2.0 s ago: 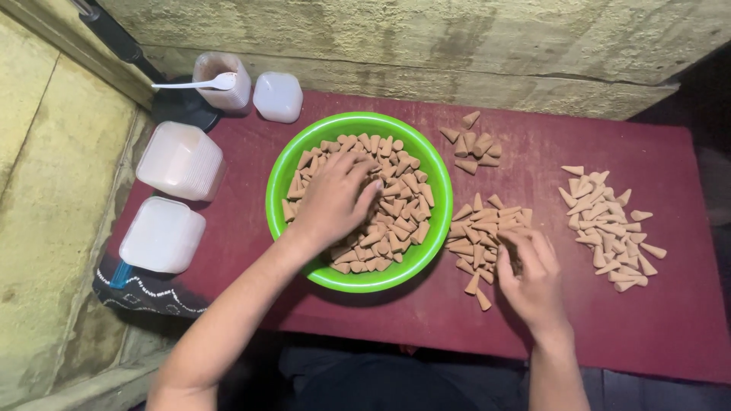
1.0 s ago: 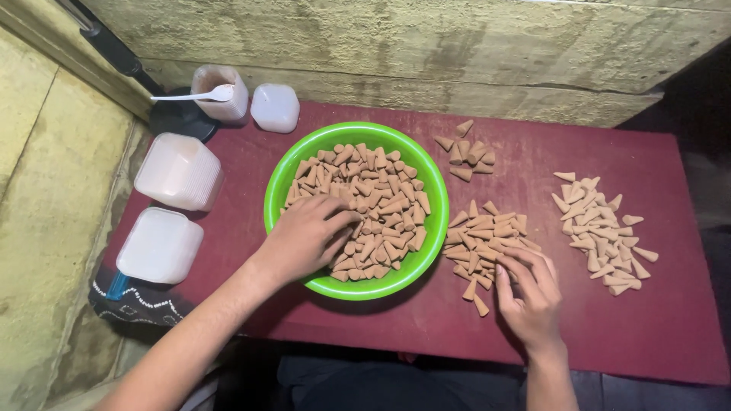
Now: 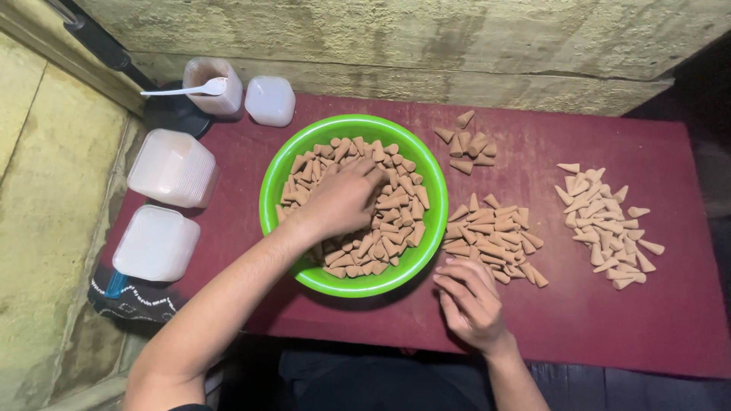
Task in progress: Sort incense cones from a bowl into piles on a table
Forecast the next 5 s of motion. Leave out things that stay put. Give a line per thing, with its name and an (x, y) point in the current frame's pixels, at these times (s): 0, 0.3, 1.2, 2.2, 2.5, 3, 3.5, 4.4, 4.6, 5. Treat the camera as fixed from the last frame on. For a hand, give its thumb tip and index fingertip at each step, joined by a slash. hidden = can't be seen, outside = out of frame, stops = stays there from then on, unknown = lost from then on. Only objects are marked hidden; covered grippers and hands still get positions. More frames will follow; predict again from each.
tan incense cone: hidden hidden hidden hidden hidden (426, 221) (421, 239) (485, 253) (483, 257) hidden
left hand: (365, 204)/(387, 183) (367, 203)/(393, 172) (400, 202)/(401, 192) (401, 202)/(420, 187) (398, 191)/(415, 184) (434, 228)/(435, 211) (410, 253)/(408, 210) (331, 218)/(332, 209) (333, 219)/(331, 208) (324, 215)/(326, 204)
right hand: (440, 285)/(437, 279) (439, 289)/(435, 288) (460, 279)/(456, 278) (457, 283)/(452, 280) (458, 283)/(452, 279) (453, 256)/(459, 238) (423, 252)/(432, 230) (491, 258)/(495, 256) (491, 259)/(492, 258) (390, 210)/(383, 209)

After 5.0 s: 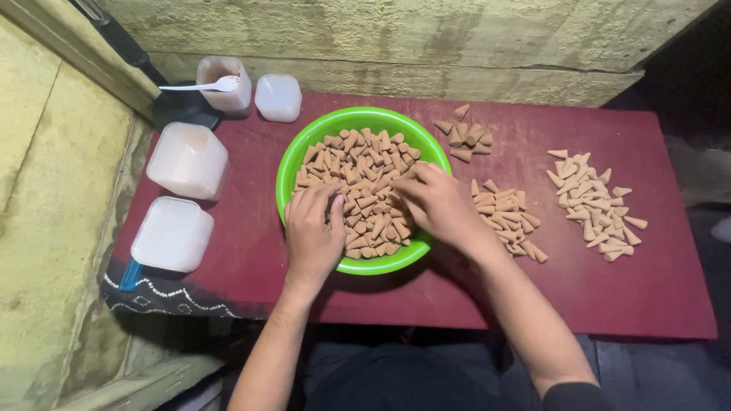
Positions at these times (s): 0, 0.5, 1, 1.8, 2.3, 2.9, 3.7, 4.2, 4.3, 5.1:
tan incense cone: hidden hidden (408, 178) (495, 227) hidden hidden hidden hidden hidden hidden
tan incense cone: hidden hidden hidden (353, 151) (466, 217) (520, 213) hidden hidden hidden hidden
left hand: (340, 197)/(342, 187) (333, 196)/(333, 182) (345, 196)/(343, 186) (352, 154)/(355, 156) (462, 220)/(468, 214) (441, 224)/(448, 216) (299, 191)/(293, 171) (279, 204)/(272, 184) stops
right hand: (402, 192)/(395, 190) (376, 183)/(387, 175) (421, 178)/(420, 174) (507, 234)/(509, 230) (499, 241)/(504, 232) (521, 217)/(522, 216) (484, 219)/(481, 217) (358, 241)/(346, 201) (342, 240)/(322, 194) (382, 229)/(376, 216)

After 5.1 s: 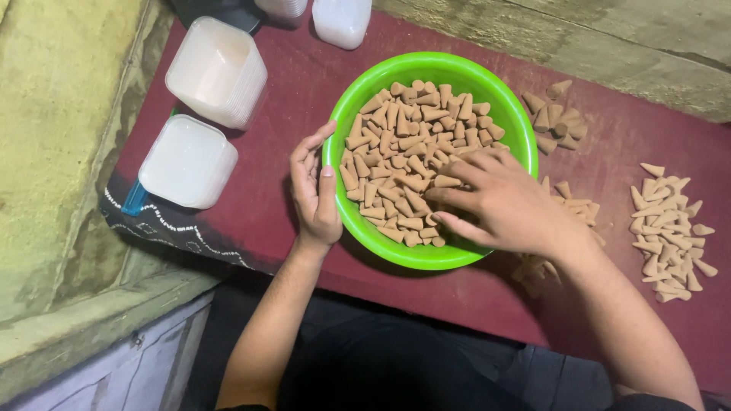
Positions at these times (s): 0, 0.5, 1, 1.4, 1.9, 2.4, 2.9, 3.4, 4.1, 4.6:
tan incense cone: hidden hidden hidden hidden hidden (426, 189) (622, 228) hidden hidden (634, 280)
light tan incense cone: hidden hidden hidden hidden hidden hidden hidden hidden (457, 150) (536, 283)
left hand: (328, 165)/(320, 136) (328, 169)/(322, 133) (329, 166)/(327, 135) (372, 151)/(358, 140) (361, 138)/(369, 128) (408, 191)/(402, 158) (387, 160)/(374, 150) (392, 137)/(404, 115) (450, 148)/(449, 118) (531, 288)/(544, 279)
right hand: (440, 220)/(435, 199) (376, 129)/(370, 116) (377, 154)/(374, 136) (447, 104)/(445, 103) (424, 144)/(420, 137) (441, 193)/(440, 190) (637, 218)/(621, 220) (626, 229)/(630, 223) (591, 232)/(603, 219) (519, 291)/(533, 281)

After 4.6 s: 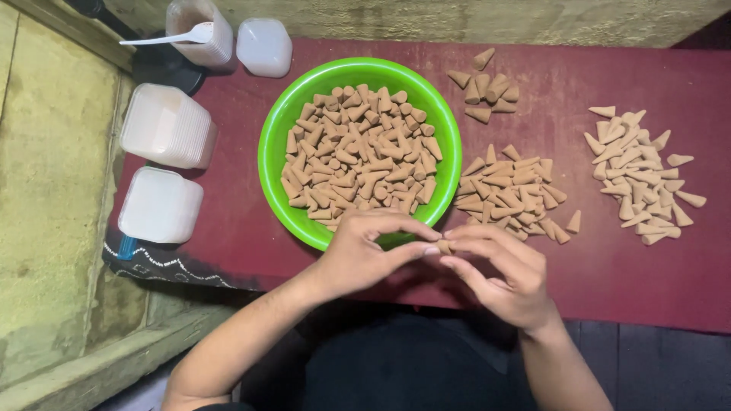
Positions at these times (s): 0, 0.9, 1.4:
left hand: (434, 251)/(439, 239) (336, 197)/(335, 193) (324, 213)/(332, 205)
right hand: (440, 257)/(445, 245) (607, 223)/(608, 208) (595, 217)/(599, 198)

